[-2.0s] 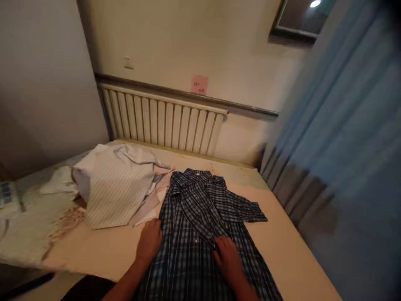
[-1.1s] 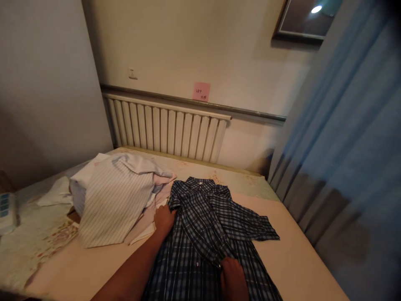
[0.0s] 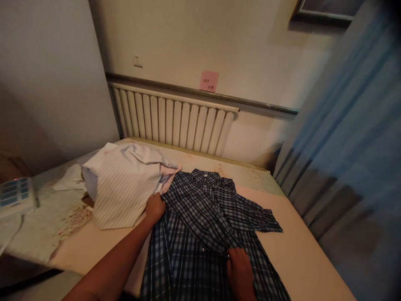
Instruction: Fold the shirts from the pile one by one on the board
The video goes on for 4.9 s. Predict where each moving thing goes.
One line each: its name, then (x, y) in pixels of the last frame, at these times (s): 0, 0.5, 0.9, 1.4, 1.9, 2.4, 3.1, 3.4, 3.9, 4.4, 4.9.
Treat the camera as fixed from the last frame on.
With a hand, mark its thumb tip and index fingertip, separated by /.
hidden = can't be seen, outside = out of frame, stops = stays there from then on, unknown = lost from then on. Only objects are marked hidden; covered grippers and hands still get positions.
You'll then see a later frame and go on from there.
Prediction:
dark blue plaid shirt: (204, 229) (205, 241) (205, 244) (202, 243) (203, 238) (204, 233) (203, 232) stops
left hand: (162, 200)/(161, 197) (174, 266)/(175, 265) (148, 273)/(146, 276) (136, 259)/(139, 256) (167, 223)/(171, 215) (169, 213)/(168, 205) stops
right hand: (234, 258)/(228, 258) (234, 260)/(229, 262) (234, 261)/(229, 262) (234, 261)/(229, 261) (237, 261)/(231, 261) (237, 261)/(231, 259) (244, 259)/(239, 257) (245, 257)/(243, 250) (232, 253)/(229, 253) stops

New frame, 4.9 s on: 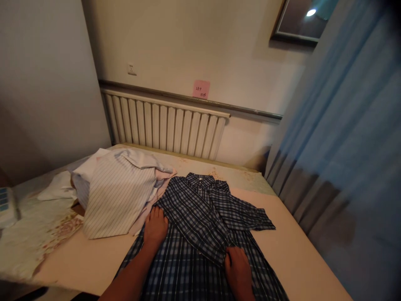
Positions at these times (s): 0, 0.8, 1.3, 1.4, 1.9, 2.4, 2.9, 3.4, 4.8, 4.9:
dark blue plaid shirt: (200, 232) (200, 231) (200, 235) (200, 236) (202, 239) (202, 240) stops
left hand: (164, 216)/(163, 211) (164, 216)/(163, 210) (164, 226)/(164, 215) (164, 230)/(165, 219) (172, 244)/(170, 230) unknown

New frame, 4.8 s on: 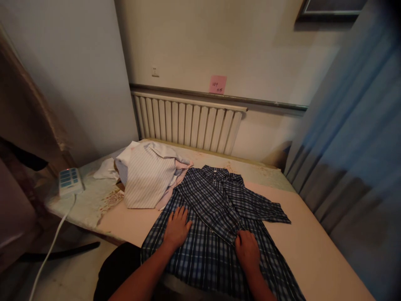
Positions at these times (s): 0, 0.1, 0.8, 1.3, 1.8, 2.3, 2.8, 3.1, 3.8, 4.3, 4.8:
left hand: (190, 221)/(188, 210) (190, 221)/(188, 210) (179, 226)/(181, 217) (154, 234)/(152, 233) (151, 240)/(153, 239) (160, 246)/(159, 246) (166, 243)/(164, 242) (166, 244)/(165, 244) (159, 246)/(162, 241) stops

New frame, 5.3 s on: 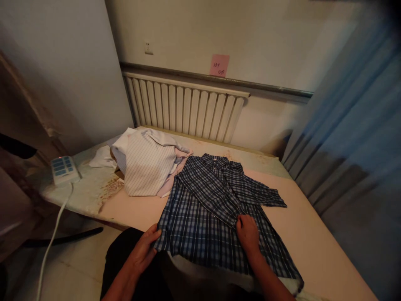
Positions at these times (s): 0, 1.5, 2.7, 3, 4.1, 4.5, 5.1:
dark blue plaid shirt: (212, 210) (204, 208) (212, 206) (218, 211) (220, 195) (221, 196) (215, 190)
left hand: (165, 231)/(168, 224) (164, 230)/(168, 226) (202, 240)/(200, 238) (219, 254)/(221, 252) unknown
right hand: (241, 219)/(238, 220) (185, 175)/(183, 175) (209, 173)/(203, 172) (222, 183)/(217, 182) (200, 155)/(201, 154) (202, 155)/(205, 154) (197, 164)/(199, 160)

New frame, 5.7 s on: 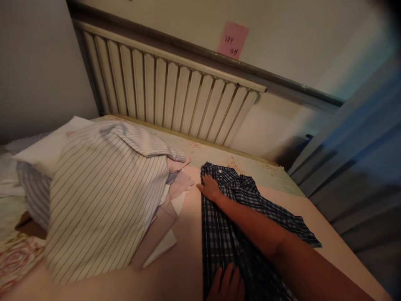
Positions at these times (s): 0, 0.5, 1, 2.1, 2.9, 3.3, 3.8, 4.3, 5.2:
dark blue plaid shirt: (234, 232) (234, 231) (248, 240) (258, 273) (266, 285) outside (266, 284) (263, 277) (275, 289)
left hand: (240, 291)/(241, 278) (241, 291)/(240, 281) outside/(248, 281) outside outside outside outside/(222, 273) outside/(222, 275) unknown
right hand: (198, 183)/(202, 176) (195, 177)/(199, 169) (199, 221)/(202, 203) outside outside outside (337, 271)/(342, 276) (319, 233)/(316, 232) outside

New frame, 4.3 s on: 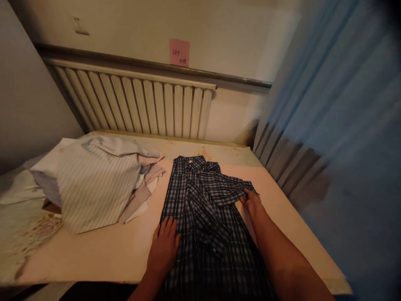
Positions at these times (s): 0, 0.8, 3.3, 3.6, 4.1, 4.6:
right hand: (245, 186)/(245, 187) (216, 246)/(207, 243) (219, 165)/(218, 162) (216, 170)/(213, 168) (212, 203)/(207, 196) (190, 246)/(185, 229)

